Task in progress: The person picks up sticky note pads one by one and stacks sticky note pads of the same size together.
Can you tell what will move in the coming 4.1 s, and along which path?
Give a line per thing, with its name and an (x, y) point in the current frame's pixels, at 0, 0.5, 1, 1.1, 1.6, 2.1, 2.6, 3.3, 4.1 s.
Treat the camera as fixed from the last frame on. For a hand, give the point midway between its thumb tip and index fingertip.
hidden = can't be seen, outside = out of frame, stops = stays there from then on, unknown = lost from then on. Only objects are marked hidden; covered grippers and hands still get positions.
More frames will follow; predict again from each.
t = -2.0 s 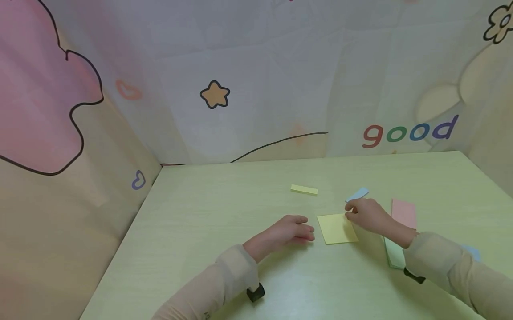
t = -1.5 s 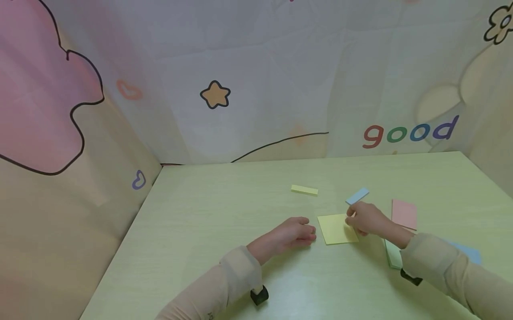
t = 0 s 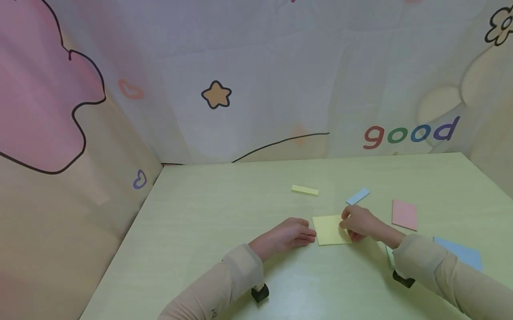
large yellow square sticky note pad: (332, 230) (325, 232) (319, 234) (317, 235) (311, 237) (305, 237) (299, 237) (291, 239) (284, 239)
left hand: (309, 223) (307, 226) (300, 227) (299, 227) (293, 228) (287, 227) (281, 228) (274, 229) (268, 230)
right hand: (336, 220) (331, 221) (325, 224) (324, 223) (319, 225) (313, 226) (308, 226) (301, 227) (295, 227)

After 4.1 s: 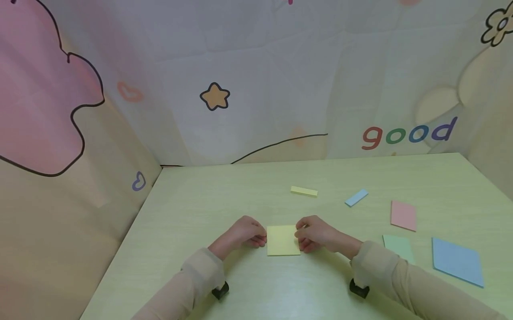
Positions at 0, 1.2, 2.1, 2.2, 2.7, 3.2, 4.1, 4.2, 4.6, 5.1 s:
left hand: (267, 231) (263, 231) (265, 233) (267, 232) (285, 236) (299, 242) (317, 238) (318, 237) (325, 238) (339, 245)
right hand: (294, 228) (294, 229) (310, 237) (314, 238) (336, 236) (343, 235) (364, 228) (367, 227) (374, 226) (383, 230)

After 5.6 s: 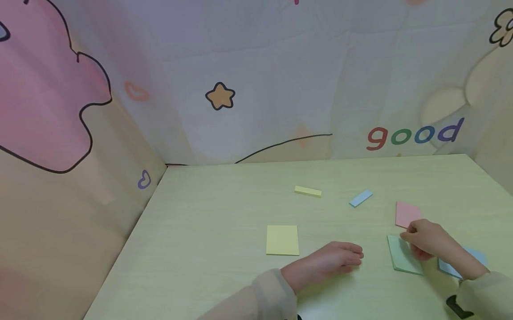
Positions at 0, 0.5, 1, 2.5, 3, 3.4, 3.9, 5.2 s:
green rectangular sticky note pad: (404, 253) (404, 253) (404, 253) (400, 255) (396, 256) (393, 257) (388, 257) (374, 255)
left hand: (357, 250) (366, 251) (372, 253) (380, 253) (377, 253) (374, 252) (369, 250) (356, 247)
right hand: (397, 235) (400, 237) (403, 237) (398, 242) (395, 241) (392, 241) (386, 241) (373, 241)

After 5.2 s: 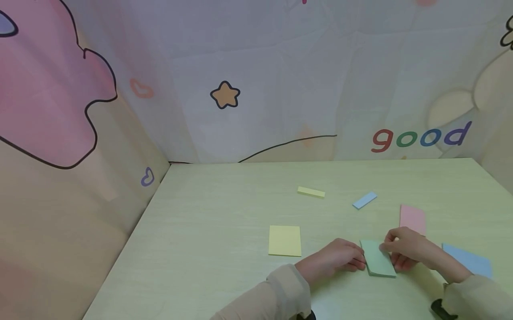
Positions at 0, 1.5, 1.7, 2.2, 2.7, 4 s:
green rectangular sticky note pad: (378, 258) (365, 252) (365, 252) (359, 251) (353, 249) (342, 244)
left hand: (359, 250) (336, 251) (338, 250) (342, 248) (339, 244) (329, 241)
right hand: (376, 244) (368, 239) (366, 239) (360, 238) (355, 235) (344, 229)

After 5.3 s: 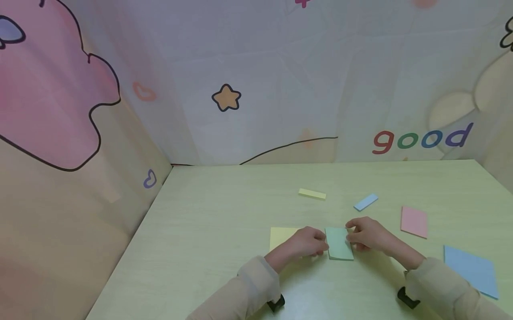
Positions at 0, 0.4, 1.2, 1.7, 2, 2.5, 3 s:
left hand: (325, 238) (324, 238) (321, 252) (321, 255) (327, 252) stops
right hand: (342, 230) (346, 229) (366, 221) (379, 214) (386, 212) (398, 210) (400, 210)

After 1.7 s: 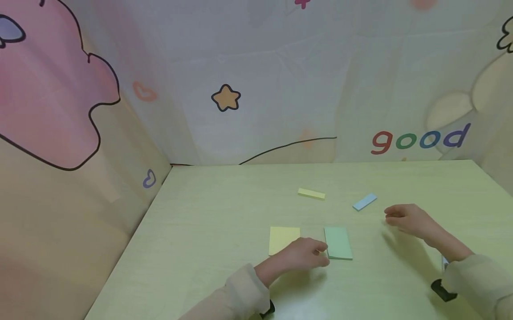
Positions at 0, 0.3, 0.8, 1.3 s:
right hand: (378, 214) (385, 211) (396, 210) (399, 210)

